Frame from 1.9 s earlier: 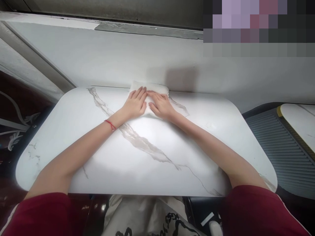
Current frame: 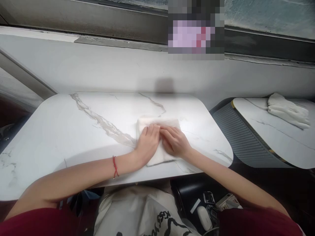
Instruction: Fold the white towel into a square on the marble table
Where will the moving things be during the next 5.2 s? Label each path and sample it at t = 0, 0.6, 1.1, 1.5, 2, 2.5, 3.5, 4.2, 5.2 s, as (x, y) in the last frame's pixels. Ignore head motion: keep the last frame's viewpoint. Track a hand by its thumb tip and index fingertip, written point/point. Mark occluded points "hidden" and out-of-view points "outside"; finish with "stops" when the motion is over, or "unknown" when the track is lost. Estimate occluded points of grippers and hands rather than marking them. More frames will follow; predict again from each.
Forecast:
folded white towel: (158, 140) (156, 115) (161, 105) (162, 104) (165, 110) (189, 142) (183, 111) (171, 102) (172, 147)
left hand: (154, 137)/(158, 127) (156, 115)/(155, 104) (162, 104)/(161, 95) (163, 105)/(162, 96) (165, 111)/(164, 101) (190, 147)/(189, 132) (184, 114)/(182, 104) (171, 102)/(169, 94) (172, 152)/(172, 135)
right hand: (164, 138)/(156, 135) (159, 117)/(153, 108) (164, 106)/(158, 98) (165, 106)/(161, 99) (168, 113)/(163, 105) (193, 148)/(190, 135) (185, 115)/(180, 107) (173, 103)/(168, 96) (173, 155)/(168, 138)

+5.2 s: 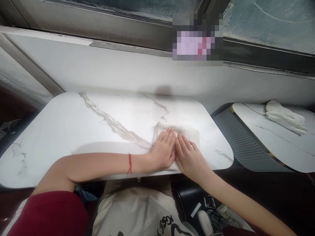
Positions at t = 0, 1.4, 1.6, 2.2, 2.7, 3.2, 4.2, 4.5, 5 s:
folded white towel: (175, 146) (149, 106) (147, 104) (147, 103) (144, 134) (121, 152) (97, 105) (98, 107) (74, 136)
left hand: (175, 150)/(175, 134) (148, 107)/(147, 99) (147, 105)/(146, 97) (146, 105)/(145, 97) (142, 134)/(141, 131) (125, 141)/(120, 133) (94, 102)/(98, 99) (94, 103)/(98, 101) (78, 119)/(65, 117)
right hand: (176, 153)/(172, 136) (150, 108)/(146, 101) (149, 106)/(145, 99) (149, 105)/(146, 100) (148, 129)/(149, 132) unknown

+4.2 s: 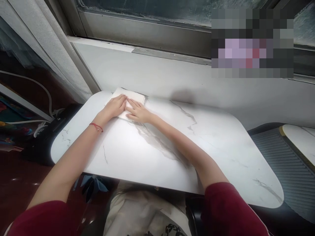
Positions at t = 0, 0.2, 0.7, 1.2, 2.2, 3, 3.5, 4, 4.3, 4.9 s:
folded white towel: (127, 104) (128, 106) (107, 131) (104, 120) (136, 142) (151, 125) (160, 110) (162, 106) (162, 107) (161, 117)
left hand: (125, 102)/(129, 99) (126, 102)/(128, 101) (111, 115)/(101, 112) (107, 105)/(103, 104) (139, 130)/(136, 128) (150, 123)/(153, 119) (156, 112)/(159, 104) (158, 109)/(162, 102) (159, 110)/(161, 102) (159, 110)/(160, 110)
right hand: (127, 116)/(125, 109) (127, 118)/(124, 111) (107, 144)/(99, 134) (98, 130)/(96, 120) (143, 158)/(135, 148) (151, 134)/(148, 128) (162, 117)/(157, 109) (164, 114)/(161, 106) (164, 114)/(160, 106) (166, 125)/(160, 117)

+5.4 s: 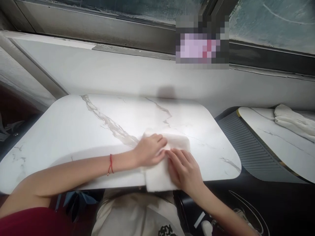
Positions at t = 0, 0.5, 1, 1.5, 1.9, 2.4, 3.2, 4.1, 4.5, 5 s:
folded white towel: (166, 159) (170, 160) (174, 120) (172, 109) (173, 110) (178, 131) (217, 146) (182, 107) (181, 115) (177, 155)
left hand: (163, 148)/(163, 147) (171, 160)/(170, 142) (176, 120)/(174, 109) (174, 109)/(172, 99) (175, 111)/(172, 101) (183, 133)/(179, 118) (221, 151)/(216, 132) (184, 108)/(181, 99) (182, 118)/(180, 106) (177, 160)/(177, 141)
right hand: (171, 159)/(164, 151) (173, 166)/(172, 147) (177, 123)/(173, 112) (176, 111)/(173, 102) (177, 113)/(173, 104) (185, 134)/(179, 120) (223, 149)/(215, 136) (185, 107)/(180, 101) (184, 117)/(180, 108) (178, 160)/(175, 143)

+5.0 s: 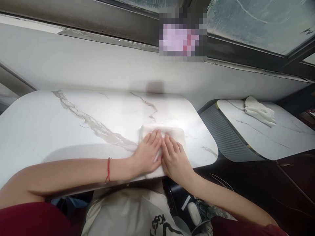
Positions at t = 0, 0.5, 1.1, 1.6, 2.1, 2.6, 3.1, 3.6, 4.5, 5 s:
folded white towel: (163, 150) (143, 116) (134, 104) (133, 103) (139, 119) (137, 145) (119, 122) (106, 105) (100, 121) (55, 170)
left hand: (162, 155)/(162, 136) (143, 119)/(142, 106) (135, 107)/(133, 96) (134, 104)/(133, 94) (139, 121)/(139, 109) (134, 148)/(137, 133) (117, 125)/(121, 113) (101, 107)/(101, 99) (92, 117)/(97, 114) (73, 136)/(63, 134)
right hand: (163, 155)/(161, 138) (144, 118)/(140, 108) (137, 107)/(130, 98) (136, 104)/(131, 96) (142, 121)/(137, 113) (136, 149)/(133, 138) (120, 127)/(115, 117) (107, 109)/(100, 101) (97, 126)/(99, 121) (66, 178)/(57, 173)

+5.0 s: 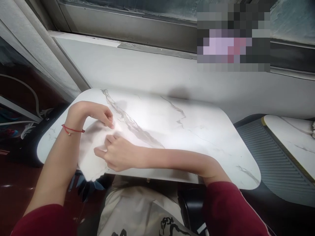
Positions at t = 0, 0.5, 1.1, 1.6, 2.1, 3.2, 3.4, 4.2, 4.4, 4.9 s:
folded white towel: (100, 148) (92, 116) (122, 101) (141, 114) (140, 150) (158, 107) (163, 104) (176, 120) (191, 141) (231, 150)
left hand: (114, 125)/(107, 122) (92, 101)/(89, 101) (121, 101)/(123, 94) (139, 114)/(140, 108) (140, 140)/(137, 134) (155, 103)/(159, 100) (160, 99)/(164, 96) (173, 117)/(175, 117) (187, 138)/(189, 135) (226, 148)/(226, 146)
right hand: (107, 156)/(101, 151) (92, 119)/(82, 118) (134, 106)/(123, 104) (149, 122)/(141, 120) (138, 152)/(133, 148) (158, 113)/(155, 109) (164, 109)/(160, 104) (179, 127)/(173, 120) (195, 150)/(189, 140) (229, 157)/(225, 154)

